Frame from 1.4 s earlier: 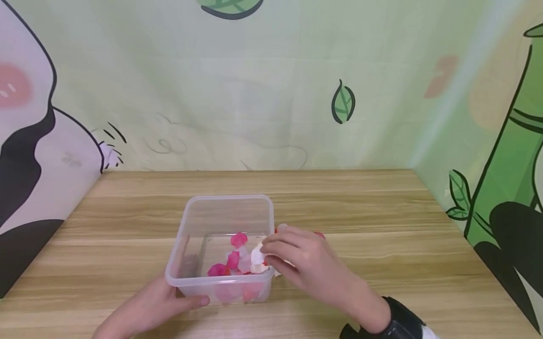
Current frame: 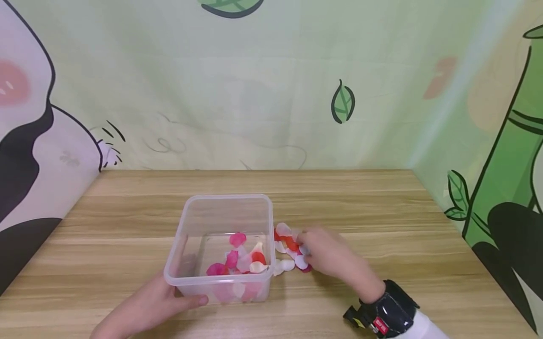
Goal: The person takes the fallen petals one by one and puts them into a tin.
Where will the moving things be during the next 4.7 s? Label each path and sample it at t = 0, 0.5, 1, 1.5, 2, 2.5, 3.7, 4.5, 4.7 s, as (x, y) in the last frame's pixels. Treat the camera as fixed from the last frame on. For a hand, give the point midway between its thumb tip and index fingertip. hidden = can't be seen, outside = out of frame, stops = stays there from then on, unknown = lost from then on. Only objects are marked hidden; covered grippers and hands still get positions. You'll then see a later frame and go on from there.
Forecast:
bluish-white lobed petal: (305, 250) (310, 263) (308, 256) (298, 238) (290, 234) (280, 240) (252, 271) stops
right hand: (297, 247) (299, 248) (300, 243) (294, 230) (289, 223) (277, 226) (290, 234) (314, 257) (315, 257)

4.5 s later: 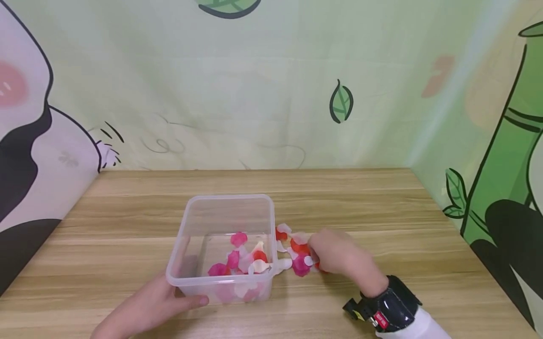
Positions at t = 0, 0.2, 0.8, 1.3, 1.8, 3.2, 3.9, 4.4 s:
red petal: (321, 268) (323, 269) (316, 249) (290, 227) (272, 244) (257, 271) stops
right hand: (313, 256) (314, 256) (307, 236) (287, 222) (272, 236) (292, 221) (309, 250) (309, 250)

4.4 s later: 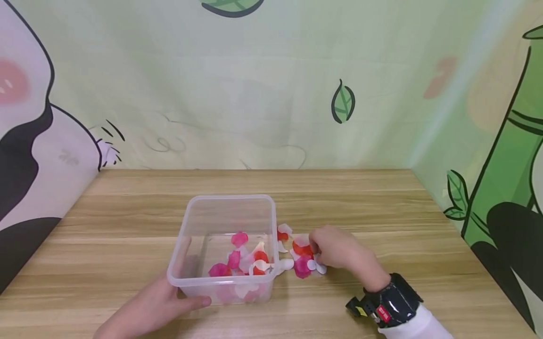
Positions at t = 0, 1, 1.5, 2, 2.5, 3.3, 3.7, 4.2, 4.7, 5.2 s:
white lobed petal: (316, 265) (306, 241) (297, 226) (290, 221) (270, 238) (260, 266) stops
right hand: (310, 250) (306, 228) (300, 219) (293, 216) (273, 236) (272, 235) (298, 221) (323, 239) (323, 251) (326, 252)

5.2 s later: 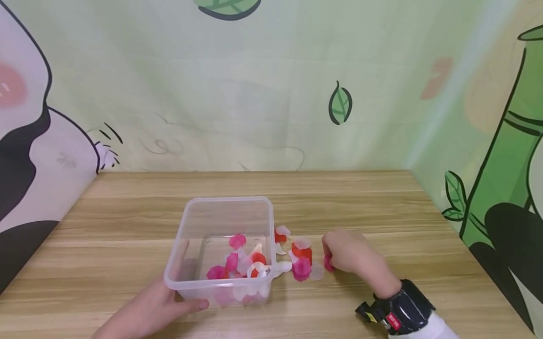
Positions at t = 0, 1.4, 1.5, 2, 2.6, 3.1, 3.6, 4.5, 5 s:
deep pink petal: (328, 263) (292, 233) (289, 233) (272, 239) (250, 273) stops
right hand: (324, 253) (291, 228) (288, 230) (273, 234) (262, 242) (286, 236) (299, 255) (299, 257) (303, 255)

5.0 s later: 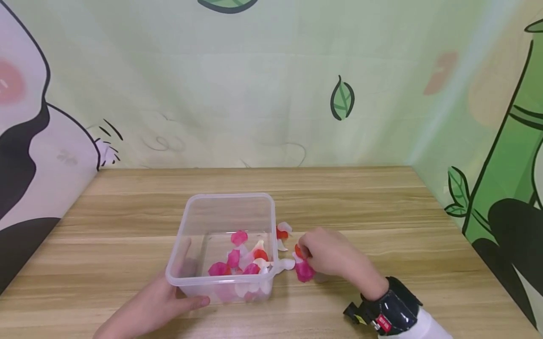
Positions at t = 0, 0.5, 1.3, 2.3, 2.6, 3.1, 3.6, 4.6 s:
light pink petal: (305, 266) (301, 262) (294, 240) (263, 243) (249, 254) stops
magenta petal: (304, 272) (293, 262) (296, 267) (296, 267) (296, 267) (296, 267) (296, 267) (295, 263)
right hand: (305, 252) (300, 251) (291, 232) (267, 235) (269, 234) (286, 225) (293, 246) (291, 253)

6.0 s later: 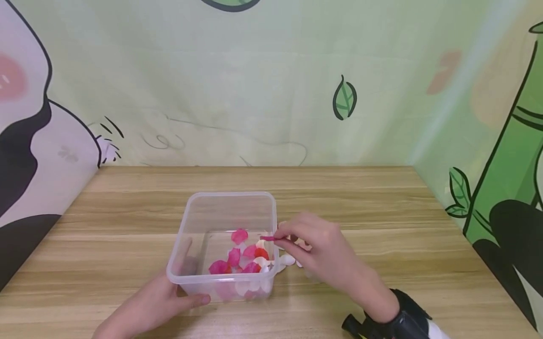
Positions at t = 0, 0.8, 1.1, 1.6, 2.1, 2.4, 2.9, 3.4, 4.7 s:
magenta petal: (269, 238) (263, 269) stops
translucent pale pink petal: (315, 276) (315, 276) (315, 276) (315, 276) (312, 274) (311, 273) (314, 267) (302, 238) (269, 243)
right hand: (271, 237) (272, 233) (285, 222) (300, 234) (312, 263) (311, 263) (311, 259) (306, 238) (268, 240)

